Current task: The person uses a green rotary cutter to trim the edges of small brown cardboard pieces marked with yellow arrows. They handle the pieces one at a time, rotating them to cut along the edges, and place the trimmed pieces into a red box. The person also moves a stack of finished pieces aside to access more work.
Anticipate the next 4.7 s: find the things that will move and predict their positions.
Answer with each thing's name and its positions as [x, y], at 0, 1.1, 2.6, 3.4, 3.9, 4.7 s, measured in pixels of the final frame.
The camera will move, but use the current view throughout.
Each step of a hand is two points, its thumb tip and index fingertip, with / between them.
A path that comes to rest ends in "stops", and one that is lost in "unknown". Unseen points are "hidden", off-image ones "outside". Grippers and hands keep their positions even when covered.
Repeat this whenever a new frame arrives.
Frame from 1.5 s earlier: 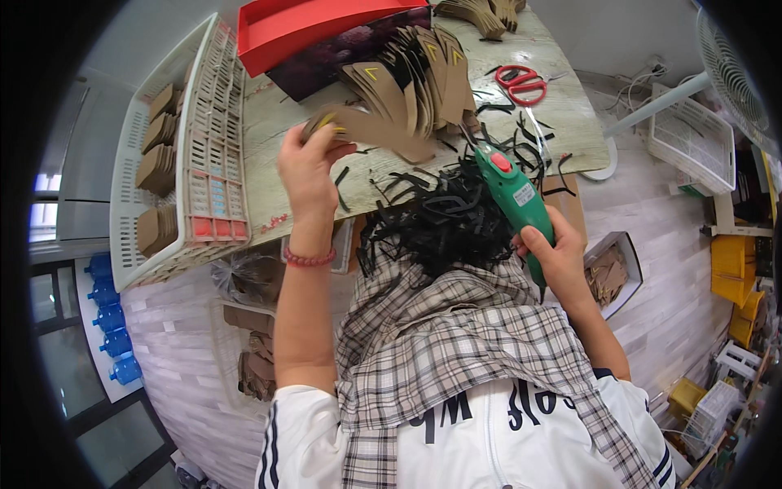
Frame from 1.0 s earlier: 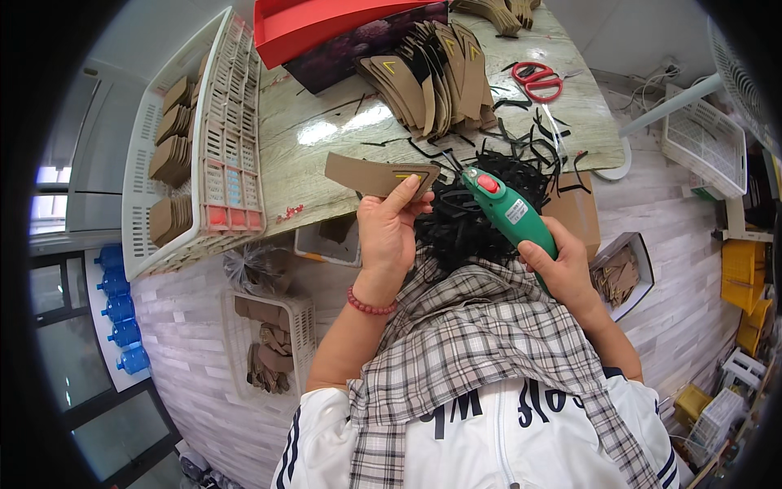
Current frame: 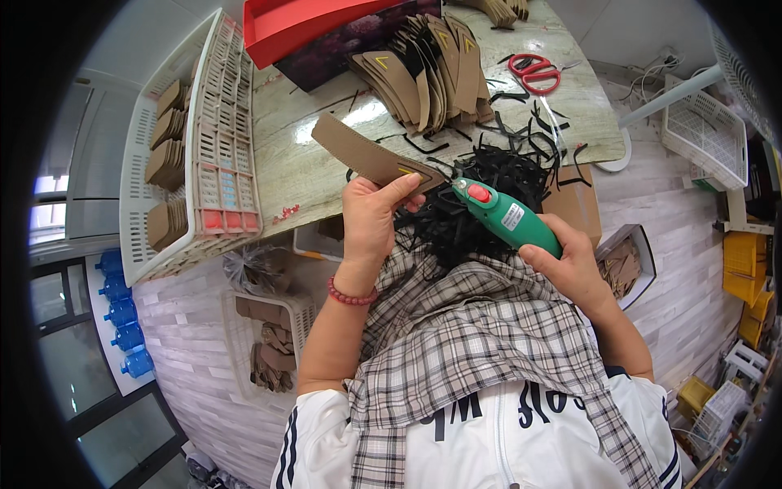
green electric cutter: [506, 218] [500, 188] [514, 168] [524, 163] [522, 168] [524, 174]
brown piece with yellow arrow: [376, 159] [334, 159] [313, 156] stops
brown piece with yellow arrow: [395, 83] [395, 83] [446, 114] [462, 136] [451, 132] [361, 104]
left hand: [414, 177]/[416, 176] [363, 162]/[365, 160] [431, 99]/[424, 100] [453, 119]/[455, 111] [440, 120]/[446, 109] [337, 119]/[339, 113]
right hand: [522, 252]/[524, 229] [511, 220]/[508, 203] [526, 190]/[521, 185] [537, 183]/[529, 182] [535, 188]/[528, 187] [536, 192]/[528, 189]

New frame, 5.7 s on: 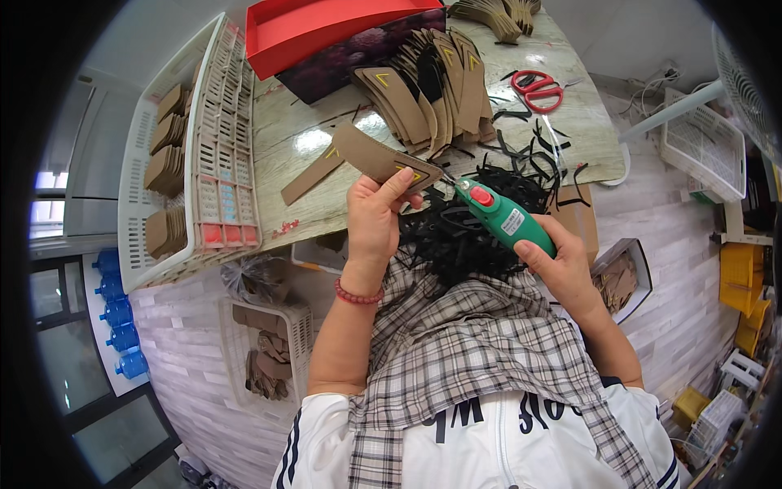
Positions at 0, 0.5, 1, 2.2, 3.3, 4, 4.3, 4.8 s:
green electric cutter: [503, 220] [503, 222] [502, 221] [509, 198] [513, 185] [515, 193] [513, 191] [505, 186]
brown piece with yellow arrow: [384, 160] [385, 155] [398, 160] [295, 175] stops
brown piece with yellow arrow: [397, 101] [397, 101] [397, 101] [399, 105] [454, 153] [440, 152] [445, 156] [424, 168]
left hand: [404, 171]/[409, 171] [410, 176]/[414, 174] [429, 186]/[433, 188] [386, 95]/[372, 103] [434, 133]/[438, 132] [427, 132]/[436, 129] [434, 143]/[440, 139] [409, 149]/[411, 147]
right hand: [516, 246]/[520, 227] [516, 246]/[519, 227] [513, 245]/[516, 227] [517, 215]/[516, 209] [520, 208]/[518, 197] [523, 215]/[521, 205] [522, 213]/[520, 202] [516, 208]/[514, 197]

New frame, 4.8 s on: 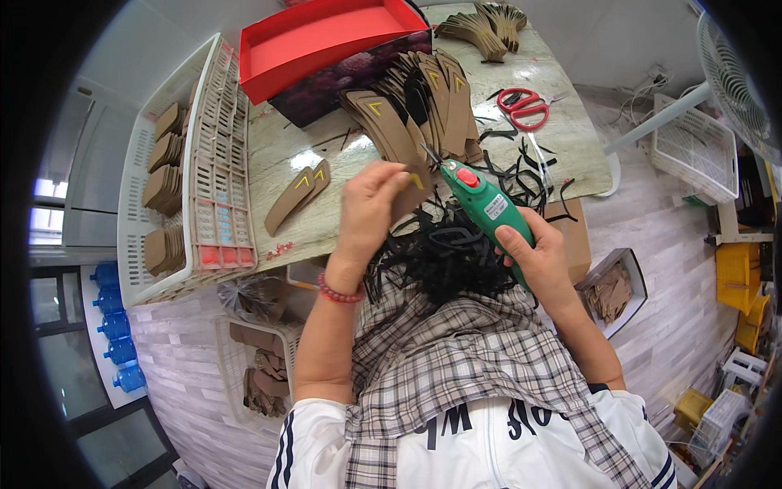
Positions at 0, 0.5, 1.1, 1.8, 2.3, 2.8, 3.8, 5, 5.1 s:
green electric cutter: [489, 208] [497, 206] [490, 198] [499, 194] [502, 192] [496, 195] [485, 199] stops
brown piece with yellow arrow: [409, 193] [288, 187] stops
brown piece with yellow arrow: [385, 125] [394, 131] [390, 128] [437, 151] [447, 174] [422, 167] [404, 180] [304, 192] [304, 192]
brown piece with yellow arrow: hidden hidden hidden [377, 117] [377, 117] [377, 117] [377, 117] [412, 143] [420, 148]
left hand: [395, 174]/[398, 172] [389, 116]/[366, 121] [372, 110]/[363, 116] [417, 133]/[412, 133] [430, 150]/[429, 150] [408, 146]/[410, 137] [391, 164]/[394, 158] [390, 126]/[388, 132] [397, 130]/[395, 135]
right hand: [499, 230]/[498, 217] [504, 226]/[503, 219] [497, 217]/[496, 210] [505, 217]/[503, 208] [509, 216]/[507, 209] unknown

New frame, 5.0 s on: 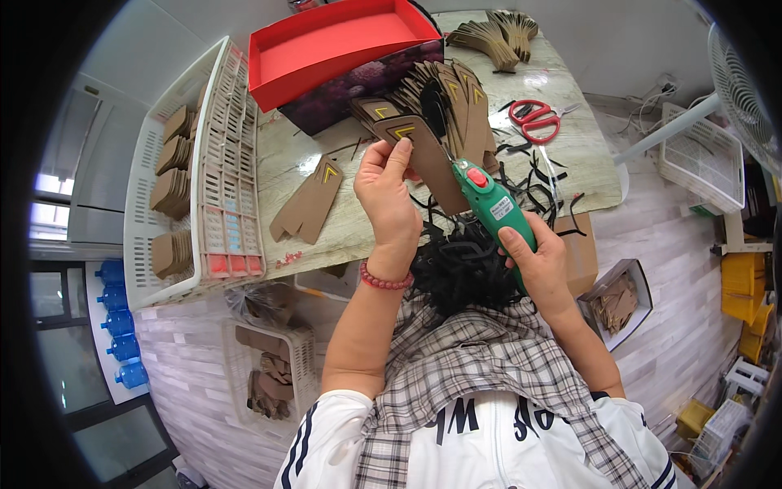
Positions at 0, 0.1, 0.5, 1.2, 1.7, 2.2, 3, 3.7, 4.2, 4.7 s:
green electric cutter: [496, 209] [499, 211] [506, 208] [502, 218] [500, 214] [511, 213] [486, 231] [488, 229] [489, 228] [494, 226]
brown piece with yellow arrow: [426, 160] [434, 165] [449, 180] [426, 175] [433, 188] [395, 175] [363, 181] [364, 175] [365, 174] [303, 191]
left hand: [403, 140]/[401, 145] [411, 144]/[409, 149] [429, 155]/[430, 155] [412, 154]/[419, 150] [425, 170]/[428, 164] [389, 153]/[385, 151] [399, 191]/[399, 188] [404, 189]/[405, 184] [403, 188]/[402, 184] [341, 177]/[344, 177]
right hand: [502, 231]/[502, 219] [505, 233]/[505, 222] [512, 232]/[511, 222] [507, 241]/[507, 226] [508, 240]/[506, 223] [516, 237]/[514, 223] [495, 255]/[497, 240] unknown

